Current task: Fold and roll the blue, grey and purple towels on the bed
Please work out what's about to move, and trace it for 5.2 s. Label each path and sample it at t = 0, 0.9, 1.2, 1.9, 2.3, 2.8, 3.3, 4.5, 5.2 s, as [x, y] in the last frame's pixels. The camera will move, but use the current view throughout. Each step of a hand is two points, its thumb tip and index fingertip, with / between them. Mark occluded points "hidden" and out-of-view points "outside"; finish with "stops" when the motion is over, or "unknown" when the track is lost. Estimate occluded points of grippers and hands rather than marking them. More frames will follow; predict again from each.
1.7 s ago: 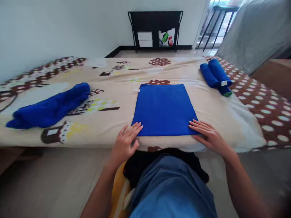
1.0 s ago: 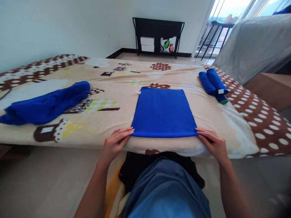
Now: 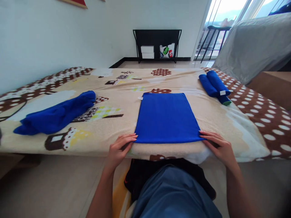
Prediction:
left hand: [132, 143]/[137, 141] [134, 135]/[134, 134] [133, 134]/[132, 131] [142, 134]/[145, 131] [144, 140]/[149, 133] [134, 139]/[140, 134] [134, 139]/[139, 135] stops
right hand: [204, 142]/[199, 138] [200, 132]/[200, 133] [200, 133]/[202, 130] [190, 134]/[190, 128] [186, 141]/[182, 132] [198, 140]/[192, 132] stops

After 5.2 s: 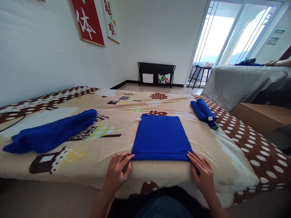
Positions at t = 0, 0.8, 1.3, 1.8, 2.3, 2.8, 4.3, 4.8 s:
left hand: [129, 161]/[136, 155] [129, 162]/[136, 156] [133, 161]/[135, 156] [150, 172]/[158, 160] [153, 169]/[161, 157] [129, 163]/[135, 154] [158, 164]/[166, 158] [145, 162]/[151, 154]
right hand: [192, 165]/[188, 155] [192, 165]/[188, 155] [192, 167]/[189, 156] [190, 166]/[192, 153] [173, 169]/[167, 157] [194, 165]/[189, 157] [173, 163]/[166, 158] [185, 161]/[182, 153]

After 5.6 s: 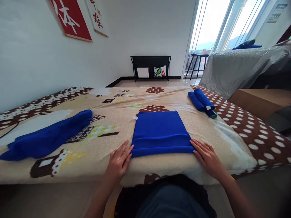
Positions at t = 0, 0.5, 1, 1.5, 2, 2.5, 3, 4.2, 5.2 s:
left hand: [130, 155]/[134, 146] [130, 158]/[135, 151] [126, 157]/[128, 153] [144, 152]/[152, 146] [137, 151]/[140, 144] [160, 150]/[162, 143] [157, 148]/[163, 141] [132, 151]/[137, 145] [161, 151]/[162, 143]
right hand: [194, 153]/[190, 142] [196, 155]/[192, 146] [198, 152]/[194, 148] [183, 149]/[177, 145] [183, 148]/[182, 139] [166, 147]/[163, 141] [168, 147]/[163, 143] [192, 148]/[189, 142] [164, 152]/[161, 143]

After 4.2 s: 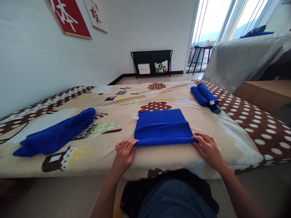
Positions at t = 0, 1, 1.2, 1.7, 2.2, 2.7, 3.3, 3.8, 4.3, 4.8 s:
blue towel with white tag: [163, 128] [163, 131] stops
left hand: [135, 147]/[139, 141] [163, 147]/[164, 139] [149, 143]/[149, 137] [162, 144]/[165, 138] [150, 142]/[152, 140] [144, 143]/[145, 136] [137, 122]/[135, 122] [138, 120]/[138, 121] [140, 118]/[139, 120] [139, 116]/[138, 117]
right hand: [194, 143]/[192, 138] [166, 148]/[163, 139] [179, 139]/[179, 132] [166, 145]/[163, 139] [176, 142]/[176, 137] [184, 137]/[183, 130] [182, 119]/[182, 117] [180, 115]/[181, 115] [180, 114]/[181, 113] [181, 113]/[181, 112]

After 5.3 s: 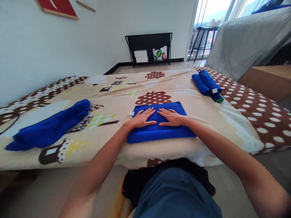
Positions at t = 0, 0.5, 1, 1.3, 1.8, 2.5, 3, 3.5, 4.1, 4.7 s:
blue towel with white tag: [161, 124] [161, 122] [160, 122] [160, 121] [159, 118] [159, 118] [158, 119] [159, 120] [158, 125] [158, 122]
left hand: [156, 122]/[156, 111] [137, 113]/[139, 108] [135, 150]/[143, 139] [134, 139]/[140, 133] [132, 128]/[133, 125] [161, 126]/[161, 119] [149, 118]/[146, 111] [141, 131]/[146, 124] [134, 137]/[140, 131] [160, 124]/[159, 118]
right hand: [159, 125]/[157, 112] [181, 107]/[179, 103] [191, 141]/[183, 131] [189, 133]/[182, 128] [188, 122]/[189, 123] [161, 128]/[158, 121] [170, 114]/[170, 108] [183, 124]/[180, 118] [189, 129]/[182, 124] [161, 124]/[160, 118]

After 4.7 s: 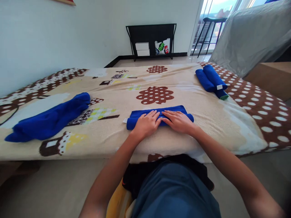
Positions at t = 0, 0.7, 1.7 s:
left hand: [161, 120]/[161, 114] [132, 131]/[138, 122] [155, 129]/[159, 118]
right hand: [162, 120]/[161, 114] [191, 124]/[185, 117] [170, 127]/[166, 117]

